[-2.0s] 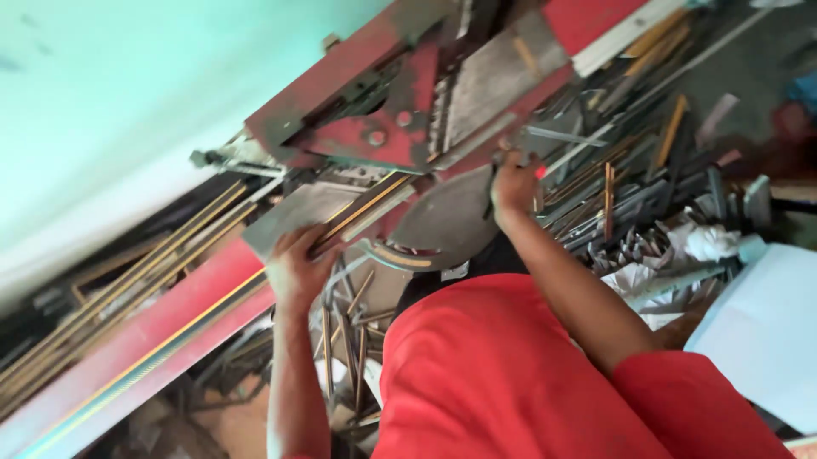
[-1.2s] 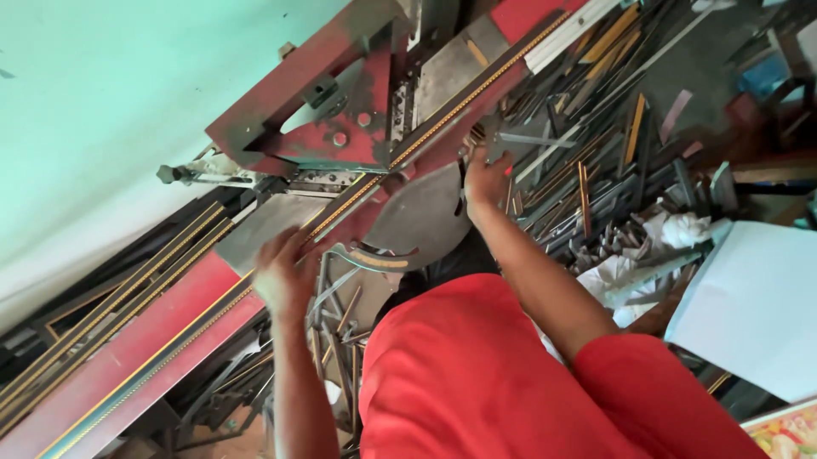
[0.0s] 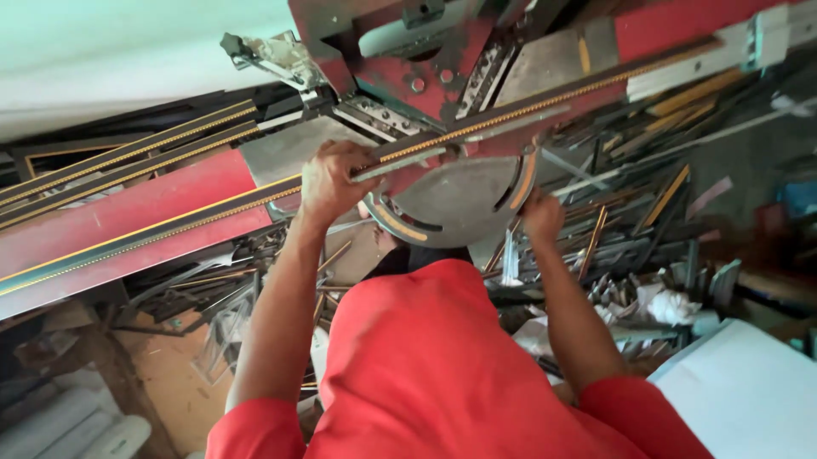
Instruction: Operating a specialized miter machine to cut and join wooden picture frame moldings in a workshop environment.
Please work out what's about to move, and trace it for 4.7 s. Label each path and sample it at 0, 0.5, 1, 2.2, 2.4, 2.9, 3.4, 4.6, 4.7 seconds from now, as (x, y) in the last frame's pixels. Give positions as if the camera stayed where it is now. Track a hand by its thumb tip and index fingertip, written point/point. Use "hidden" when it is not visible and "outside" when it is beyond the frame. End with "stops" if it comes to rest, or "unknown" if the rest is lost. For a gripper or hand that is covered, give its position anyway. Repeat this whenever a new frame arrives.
long black and gold frame molding: (345, 170) (346, 161) (230, 198) (196, 212) (235, 208) (308, 189) (322, 183) (335, 176) (339, 172)
short black and gold molding piece: hidden hidden (582, 99) (456, 190) (445, 197) (455, 194) (444, 195) stops
lever with red ball knob: (543, 209) (550, 196) (552, 175) (542, 191) (542, 191) (542, 191) (542, 191) (541, 208) (548, 200)
red V-shaped miter blade head: (425, 74) (431, 74) (433, 89) (425, 85) (425, 85) (425, 85) (425, 85) (426, 72) (427, 76)
left hand: (377, 176)/(373, 161) (376, 174)/(375, 160) (374, 174)/(374, 161) (348, 189)/(337, 172) (346, 196)/(330, 171) (366, 191)/(362, 167) (364, 185)/(362, 165) (364, 186)/(367, 158) (364, 187)/(367, 161)
right hand: (534, 183)/(530, 202) (538, 175)/(533, 196) (546, 153)/(542, 169) (404, 199)/(417, 180) (422, 216)/(440, 188) (443, 210)/(463, 190) (441, 205)/(467, 191) (535, 187)/(531, 198) (538, 182)/(534, 194)

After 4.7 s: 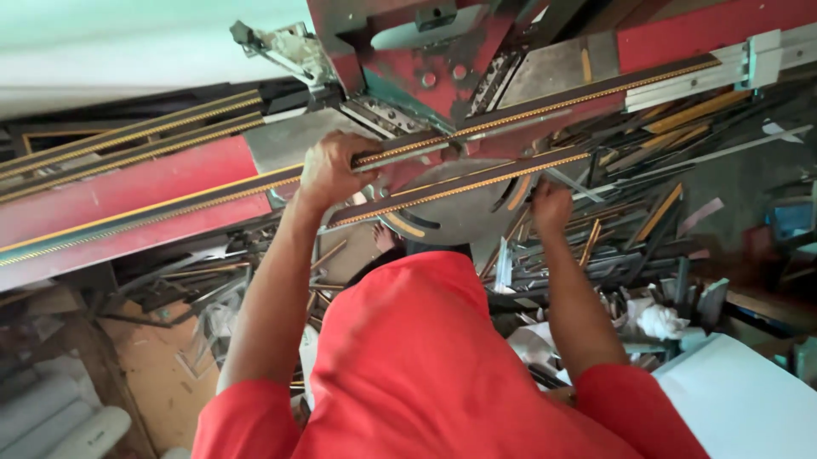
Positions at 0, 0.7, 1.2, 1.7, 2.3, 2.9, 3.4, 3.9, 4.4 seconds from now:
long black and gold frame molding: (351, 159) (220, 198) (231, 193) (256, 173) (258, 180) (329, 158) (361, 154) (355, 155) (350, 157)
short black and gold molding piece: hidden (585, 100) (589, 91) (519, 171) (473, 187) stops
red V-shaped miter blade head: (438, 73) (435, 91) (443, 85) stops
left hand: (374, 175)/(379, 150) (373, 177)/(375, 158) (381, 171)/(376, 153) (383, 161)/(375, 145) (315, 183)/(300, 168) (336, 177)/(336, 155) (357, 173)/(347, 160) (380, 167)/(385, 150) (378, 166)/(379, 153)
right hand: (541, 182)/(537, 194) (544, 168)/(538, 183) (582, 68)/(593, 62) (527, 162)/(536, 167) (438, 201)/(456, 168) (436, 209)/(444, 166) (439, 211)/(452, 165) (452, 208)/(470, 169) (442, 216)/(451, 167)

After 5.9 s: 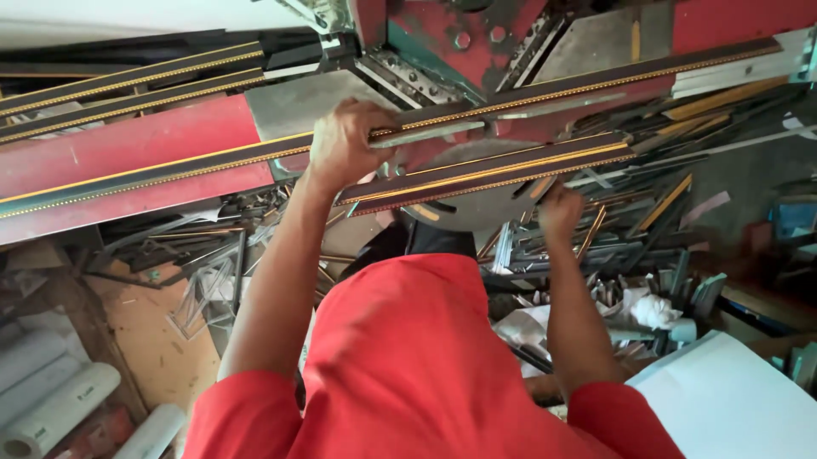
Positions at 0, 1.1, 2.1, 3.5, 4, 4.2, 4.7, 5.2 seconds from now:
long black and gold frame molding: (377, 128) (220, 164) (200, 177) (351, 146) (357, 142) (218, 176) (208, 172) (201, 172)
short black and gold molding piece: hidden (630, 75) (475, 185) (484, 188) stops
short black and gold molding piece: hidden hidden hidden hidden hidden (623, 89) (623, 89) (646, 83)
lever with red ball knob: (560, 201) (571, 178) (571, 178) (553, 200) (548, 211) (564, 196) (556, 187) (556, 187)
red V-shaped miter blade head: (475, 36) (465, 57) (465, 57) (465, 39) (454, 54) (466, 63) (444, 66) (444, 66)
left hand: (392, 144)/(396, 126) (391, 146)/(392, 130) (377, 167)/(369, 139) (384, 163)/(373, 144) (382, 164)/(373, 153) (382, 164)/(372, 154) (386, 161)/(378, 147) (382, 161)/(374, 143)
right hand: (558, 175)/(551, 194) (684, 129)/(684, 117) (431, 179)/(447, 158) (545, 176)/(541, 193) (542, 186)/(537, 203) (563, 172)/(553, 182) (683, 139)/(676, 131) (645, 67)/(641, 82)

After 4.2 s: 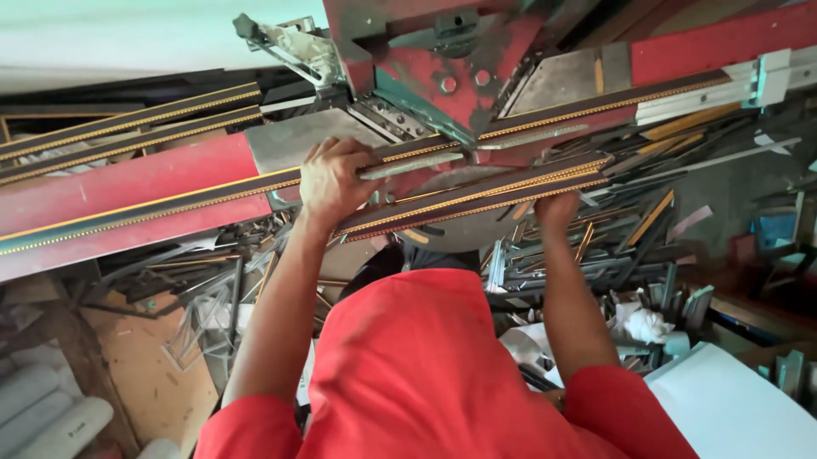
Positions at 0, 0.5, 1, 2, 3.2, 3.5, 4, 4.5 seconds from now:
long black and gold frame molding: (230, 193) (220, 189) (213, 189) (212, 204) (481, 146) (490, 142) (495, 143) (351, 169)
short black and gold molding piece: (605, 105) (605, 105) (625, 92) (468, 212) (515, 228) stops
lever with red ball knob: (557, 201) (548, 193) (548, 193) (548, 193) (559, 233) (559, 229) (560, 229) (575, 194)
red V-shaped miter blade head: (460, 79) (441, 82) (441, 82) (441, 82) (481, 69) (486, 64) (471, 82) (464, 87)
left hand: (384, 175)/(374, 167) (388, 173)/(380, 160) (383, 173)/(376, 156) (325, 194)/(301, 166) (413, 182)/(419, 158) (412, 179)/(420, 159) (406, 184)/(417, 156) (406, 178)/(395, 134)
right hand: (554, 179)/(545, 189) (664, 143)/(656, 136) (623, 77)/(620, 91) (435, 220)/(449, 198) (539, 208)/(549, 204) (539, 203)/(550, 206) (545, 198)/(555, 198) (562, 174)/(577, 169)

